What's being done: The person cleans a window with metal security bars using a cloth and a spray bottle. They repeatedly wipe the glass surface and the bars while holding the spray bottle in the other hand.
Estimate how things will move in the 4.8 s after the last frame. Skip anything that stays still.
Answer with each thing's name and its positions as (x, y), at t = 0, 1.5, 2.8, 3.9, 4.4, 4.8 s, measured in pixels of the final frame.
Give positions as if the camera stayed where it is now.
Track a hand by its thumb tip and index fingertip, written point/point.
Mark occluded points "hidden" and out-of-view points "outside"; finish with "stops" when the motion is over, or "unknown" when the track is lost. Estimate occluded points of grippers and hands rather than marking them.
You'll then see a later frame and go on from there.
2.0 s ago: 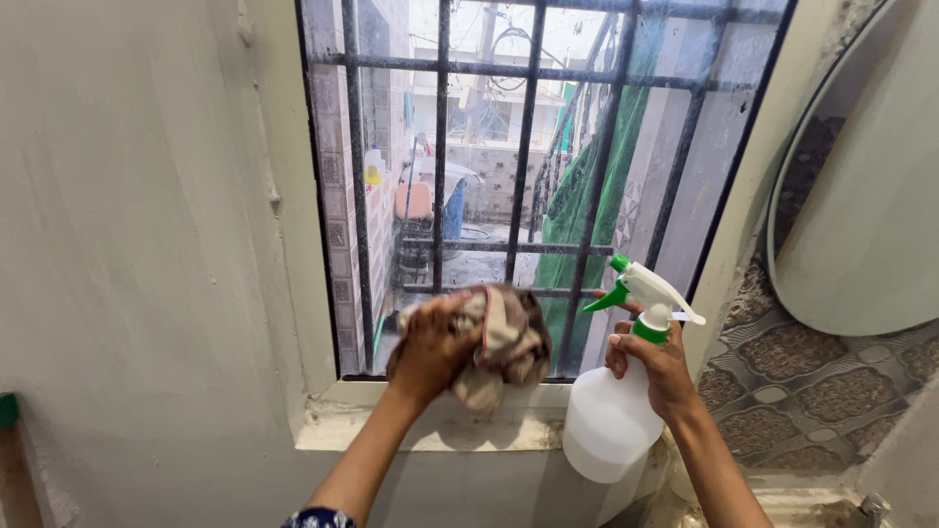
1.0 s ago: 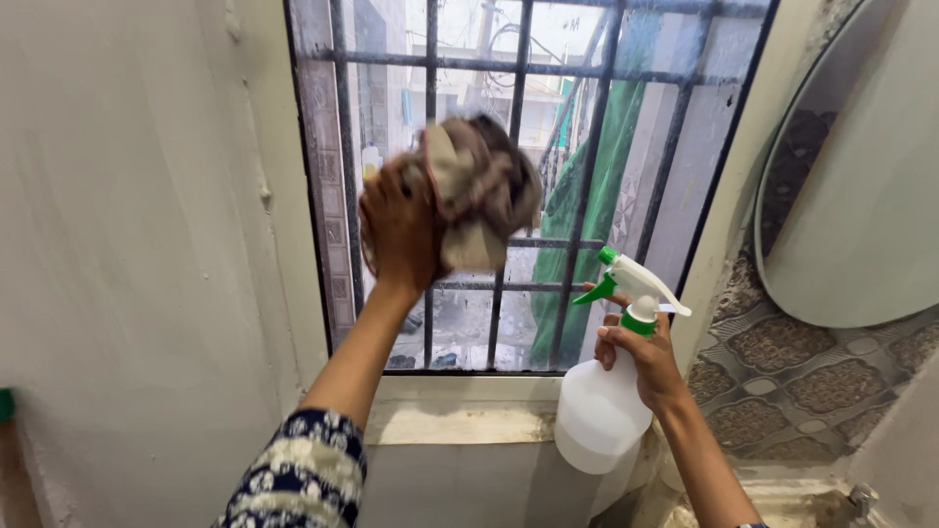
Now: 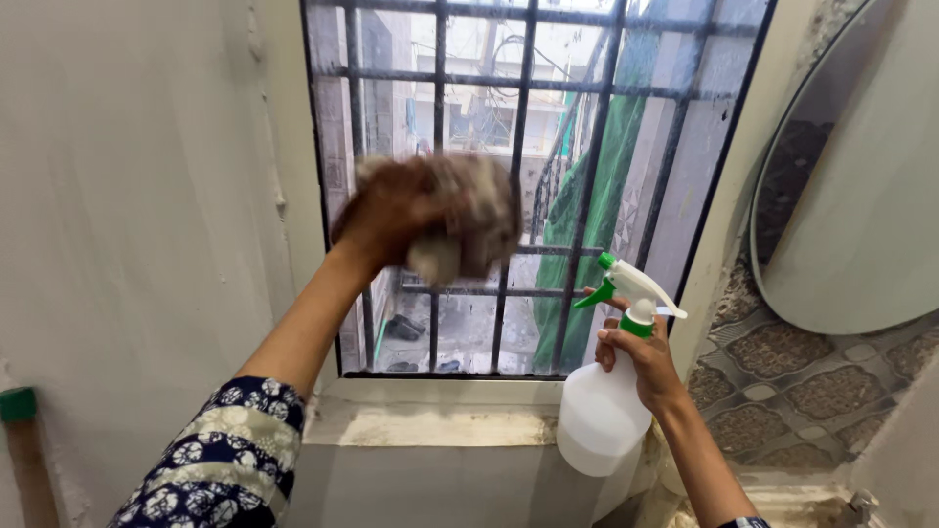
crumpled beige cloth: (448, 216) (480, 198) (464, 236) (471, 244) (461, 406) (438, 238)
left hand: (460, 222)/(462, 198) (450, 204)/(460, 176) (430, 244)/(436, 223) (437, 248)/(430, 220) (440, 400)/(471, 392) (427, 233)/(459, 219)

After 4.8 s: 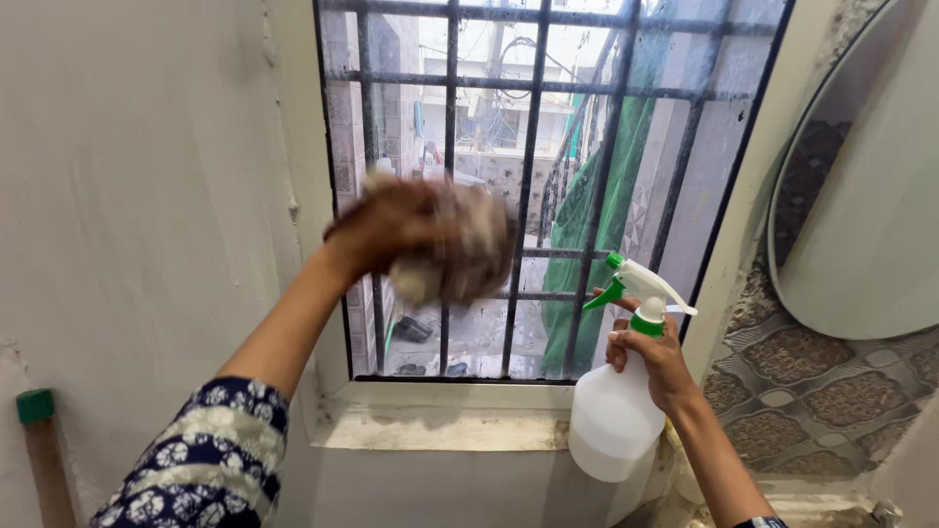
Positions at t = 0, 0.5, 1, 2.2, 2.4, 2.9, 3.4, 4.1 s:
crumpled beige cloth: (445, 241) (492, 319) (452, 378) (482, 401) (447, 293) (531, 189) (500, 358) (457, 128)
left hand: (434, 236)/(466, 223) (468, 320)/(481, 303) (438, 355)/(490, 380) (477, 385)/(518, 398) (426, 279)/(484, 304) (507, 195)/(526, 163) (483, 369)/(529, 354) (424, 145)/(429, 92)

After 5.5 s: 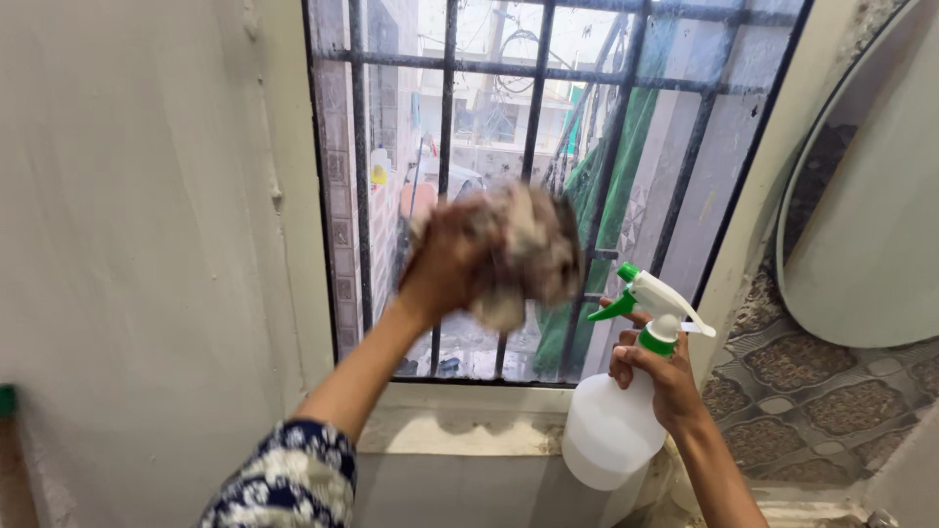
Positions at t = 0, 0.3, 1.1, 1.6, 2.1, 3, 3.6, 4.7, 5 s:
crumpled beige cloth: (509, 255) (513, 365) (503, 198) (495, 348) (462, 190) (439, 390) (466, 177) (440, 180) (502, 221)
left hand: (498, 257)/(502, 226) (500, 377)/(526, 353) (484, 220)/(475, 190) (478, 348)/(499, 337) (454, 194)/(477, 175) (432, 379)/(474, 388) (445, 192)/(427, 163) (426, 186)/(431, 158) (477, 229)/(462, 197)

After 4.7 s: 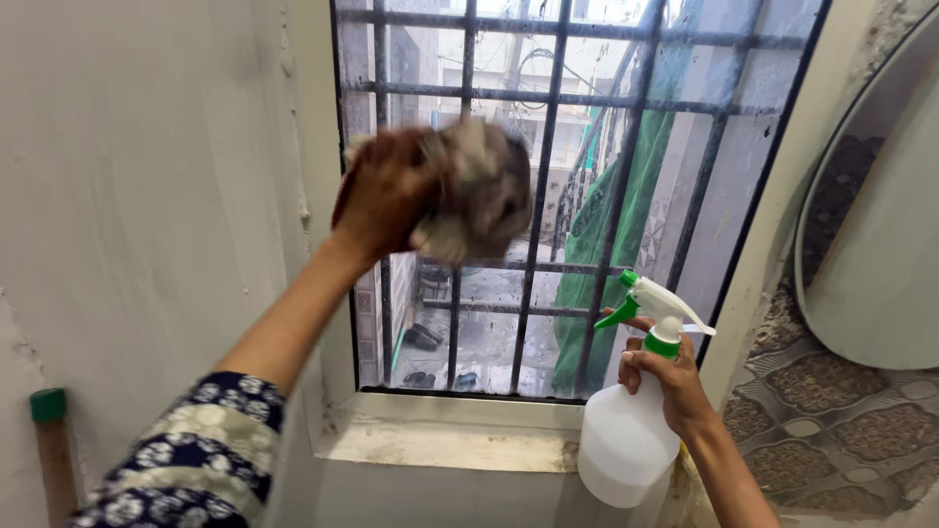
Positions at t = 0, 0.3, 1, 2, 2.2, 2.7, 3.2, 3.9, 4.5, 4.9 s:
crumpled beige cloth: (458, 191) (517, 230) (477, 392) (507, 356) (482, 409) (474, 148) (509, 374) (438, 170) (503, 370) (476, 369)
left hand: (444, 197)/(450, 170) (492, 238)/(478, 207) (447, 377)/(511, 406) (488, 355)/(502, 340) (469, 397)/(504, 398) (453, 175)/(435, 129) (496, 369)/(510, 358) (439, 188)/(427, 157) (491, 369)/(507, 358) (459, 357)/(508, 389)

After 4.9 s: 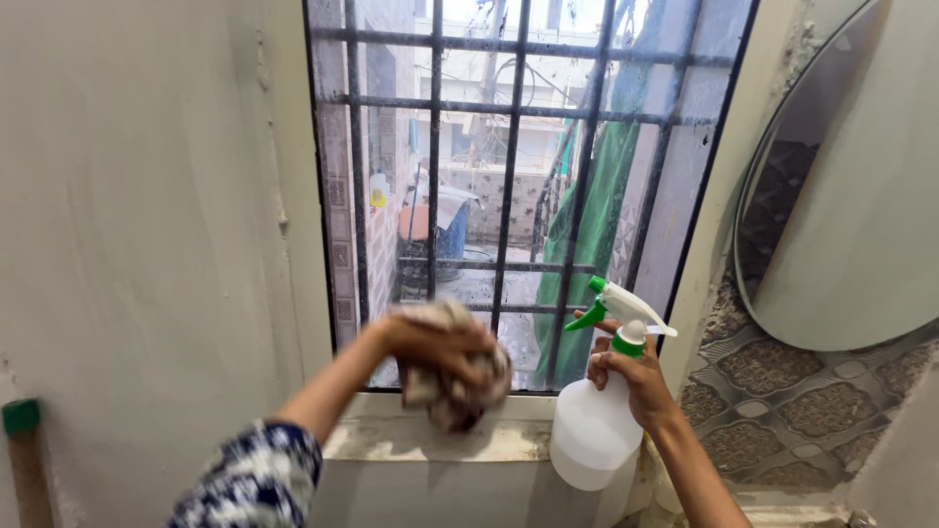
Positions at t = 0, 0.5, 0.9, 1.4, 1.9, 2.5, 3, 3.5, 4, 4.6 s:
crumpled beige cloth: (453, 367) (489, 240) (483, 383) (424, 301) (467, 260) (432, 386) (461, 199) (468, 380) (410, 324) (475, 318)
left hand: (437, 355)/(484, 385) (474, 249)/(460, 217) (470, 383)/(486, 370) (413, 291)/(463, 313) (460, 263)/(448, 228) (413, 376)/(458, 385) (443, 208)/(429, 177) (454, 379)/(472, 362) (409, 309)/(434, 323) (461, 315)/(461, 299)

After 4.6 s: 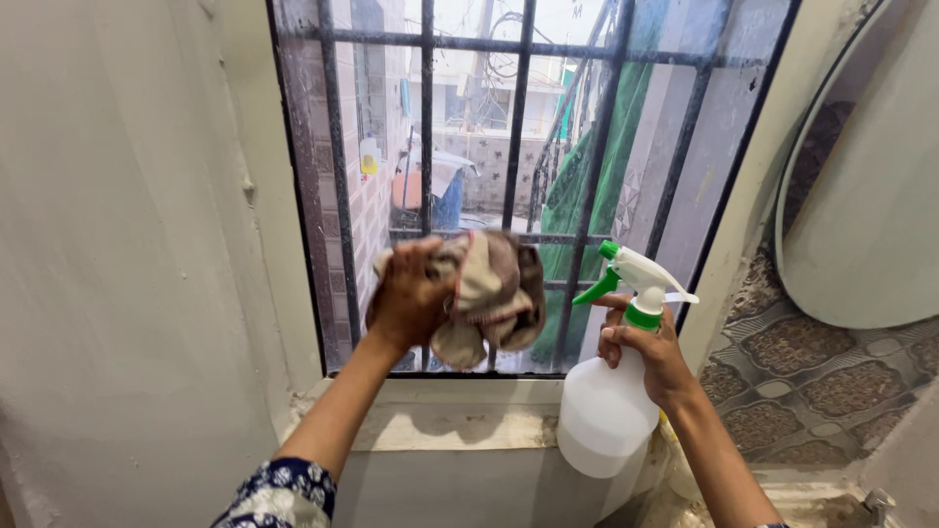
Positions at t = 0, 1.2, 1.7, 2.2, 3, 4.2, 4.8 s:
crumpled beige cloth: (475, 295) (507, 210) (502, 337) (417, 180) (477, 376) (472, 354) (434, 205)
left hand: (460, 291)/(460, 275) (493, 215)/(496, 179) (488, 338)/(513, 327) (409, 173)/(436, 159) (464, 369)/(492, 370) (461, 351)/(476, 346) (434, 208)/(452, 188)

